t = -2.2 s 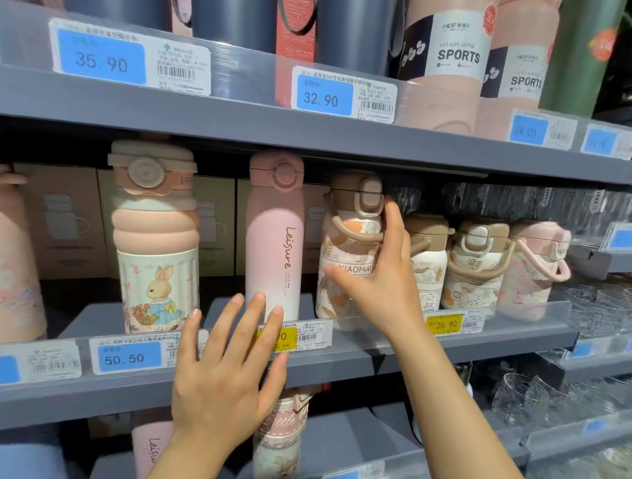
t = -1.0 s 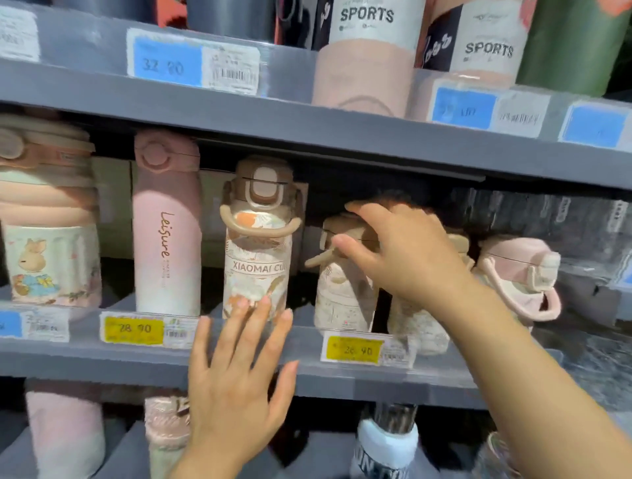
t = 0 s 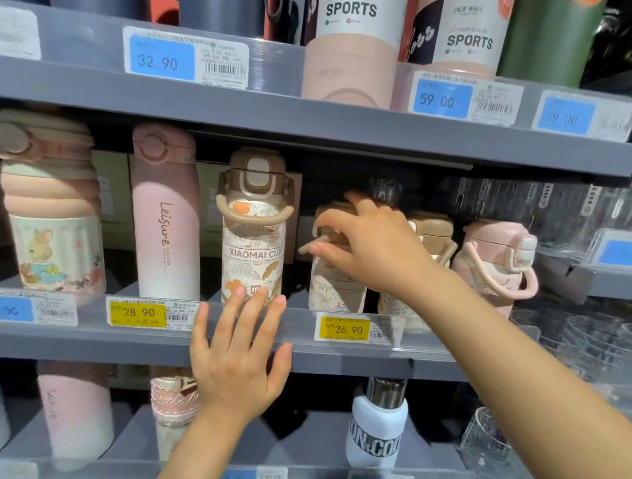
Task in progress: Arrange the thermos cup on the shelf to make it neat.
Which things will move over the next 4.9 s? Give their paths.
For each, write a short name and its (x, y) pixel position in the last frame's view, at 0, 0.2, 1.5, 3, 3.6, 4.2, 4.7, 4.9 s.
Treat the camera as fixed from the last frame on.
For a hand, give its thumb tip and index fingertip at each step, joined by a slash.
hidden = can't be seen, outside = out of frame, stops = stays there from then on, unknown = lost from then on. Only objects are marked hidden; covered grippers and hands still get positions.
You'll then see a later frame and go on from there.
short leaf-print thermos with brown lid: (425, 259) (425, 259) (425, 259) (407, 274) (412, 275) (403, 270) stops
right hand: (309, 245)/(317, 222) (309, 254)/(318, 245) (325, 234)/(328, 192) (385, 275)/(410, 214) (393, 253)/(398, 208) (396, 255)/(387, 204) (399, 249)/(396, 199) (397, 250)/(395, 200)

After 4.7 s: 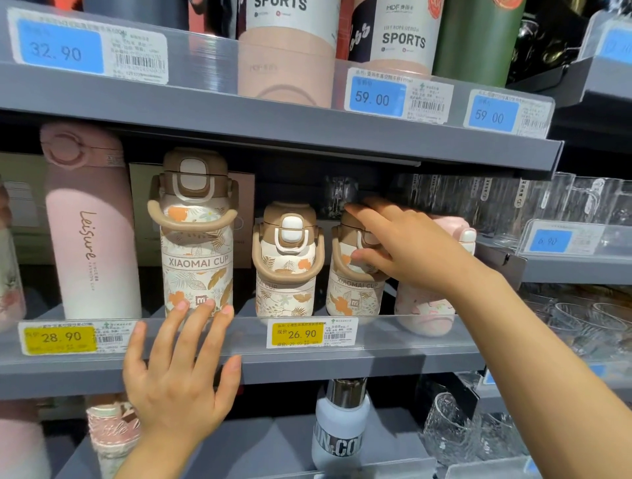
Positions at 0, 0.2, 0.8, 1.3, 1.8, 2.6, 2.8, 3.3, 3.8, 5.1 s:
short pink thermos with handle: (430, 288) (430, 288) (430, 288) (442, 270) (430, 270) (427, 268) (427, 268) (427, 268) (427, 268) hidden
left hand: (231, 342)/(220, 301) (232, 342)/(220, 301) (316, 333)/(309, 283) (342, 328)/(334, 283) (341, 330)/(331, 290) (337, 329)/(329, 288) (340, 330)/(332, 286) (300, 438)/(304, 387) outside outside
right hand: (349, 248)/(345, 197) (348, 249)/(344, 199) (436, 266)/(472, 227) (418, 276)/(448, 219) (405, 262)/(439, 220) (426, 270)/(460, 222) (435, 296)/(459, 247) (393, 395)/(396, 352) outside outside

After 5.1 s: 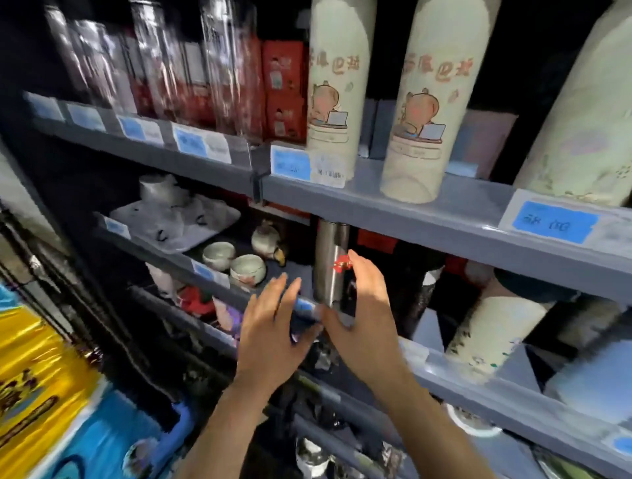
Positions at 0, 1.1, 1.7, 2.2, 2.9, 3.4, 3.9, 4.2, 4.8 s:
black speckled thermos: (420, 291) (420, 291) (420, 291) (420, 291) (420, 291) (407, 285) (405, 281) stops
left hand: (316, 323)/(295, 286) (293, 324)/(291, 285) (284, 319)/(285, 283) (284, 317)/(285, 284) (295, 328)/(291, 283) (306, 336)/(302, 293) stops
right hand: (320, 301)/(347, 251) (304, 266)/(344, 264) (305, 270)/(345, 259) (305, 274)/(333, 264) (367, 319)/(418, 297) (382, 297)/(440, 281) (381, 301)/(423, 273) (376, 300)/(416, 274) (373, 296)/(420, 279)

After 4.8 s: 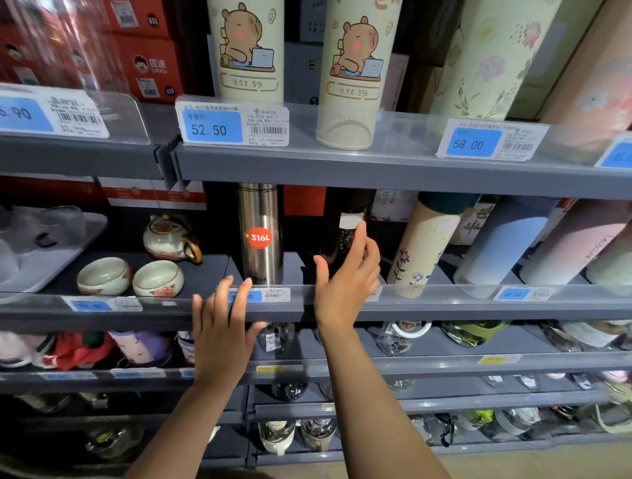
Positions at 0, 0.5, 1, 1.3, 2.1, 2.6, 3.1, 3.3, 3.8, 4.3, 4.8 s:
left hand: (259, 325)/(241, 281) (259, 322)/(242, 281) (259, 323)/(241, 282) (259, 325)/(241, 281) (328, 316)/(303, 274) (330, 318)/(302, 281) (325, 322)/(302, 281) (325, 322)/(302, 280) (326, 321)/(302, 282) (332, 316)/(302, 282) (333, 315)/(301, 281)
right hand: (319, 257)/(363, 225) (324, 264)/(370, 226) (321, 261)/(367, 230) (319, 260)/(366, 228) (409, 253)/(469, 223) (401, 251)/(455, 229) (399, 264)/(458, 237) (399, 264)/(455, 236) (407, 257)/(453, 227) (402, 267)/(449, 229) (400, 262)/(441, 231)

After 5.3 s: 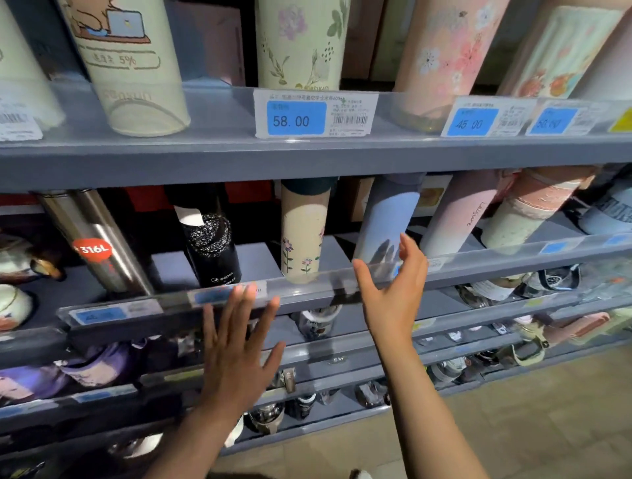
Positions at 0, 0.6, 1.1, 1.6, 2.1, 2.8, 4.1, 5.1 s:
left hand: (285, 332)/(273, 293) (343, 314)/(349, 267) (344, 317)/(353, 260) (341, 318)/(352, 265) (346, 305)/(348, 263) (343, 306)/(348, 263) (360, 299)/(350, 265) (459, 302)/(459, 269)
right hand: (359, 259)/(401, 235) (370, 236)/(400, 202) (374, 247)/(417, 202) (383, 241)/(426, 203) (362, 240)/(402, 212) (364, 238)/(413, 207) (440, 227)/(490, 195) (524, 256)/(556, 231)

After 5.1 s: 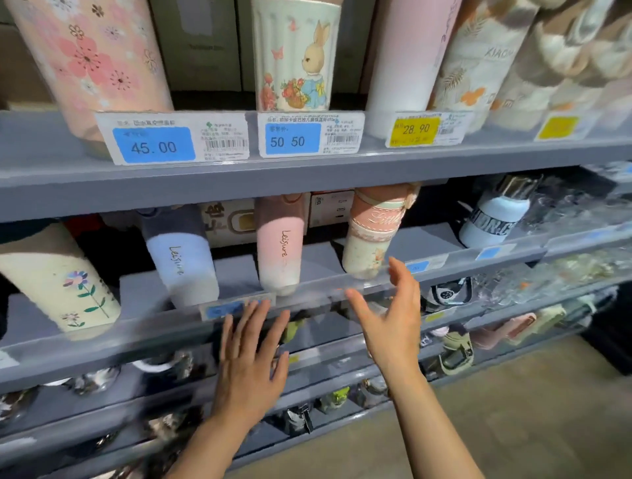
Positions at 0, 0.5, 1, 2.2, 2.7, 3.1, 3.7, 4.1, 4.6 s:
pink and cream lace-pattern cup: (375, 229) (377, 225) (409, 217) (431, 217) stops
pale blue bottle with steel cap: (496, 213) (496, 213) (496, 213) (496, 213) (496, 213) (478, 215) stops
left hand: (285, 347)/(282, 308) (342, 324)/(341, 288) (363, 305)/(357, 268) (356, 313)/(359, 267) (401, 290)/(389, 254) (400, 296)/(388, 259) (396, 295)/(387, 261) (396, 293)/(388, 259) (406, 290)/(390, 260)
right hand: (348, 289)/(386, 257) (354, 236)/(409, 198) (389, 224)/(435, 195) (412, 233)/(466, 200) (492, 239)/(524, 215) (490, 219)/(537, 194) (489, 220)/(539, 195) (489, 223)/(527, 196) (496, 220)/(517, 197)

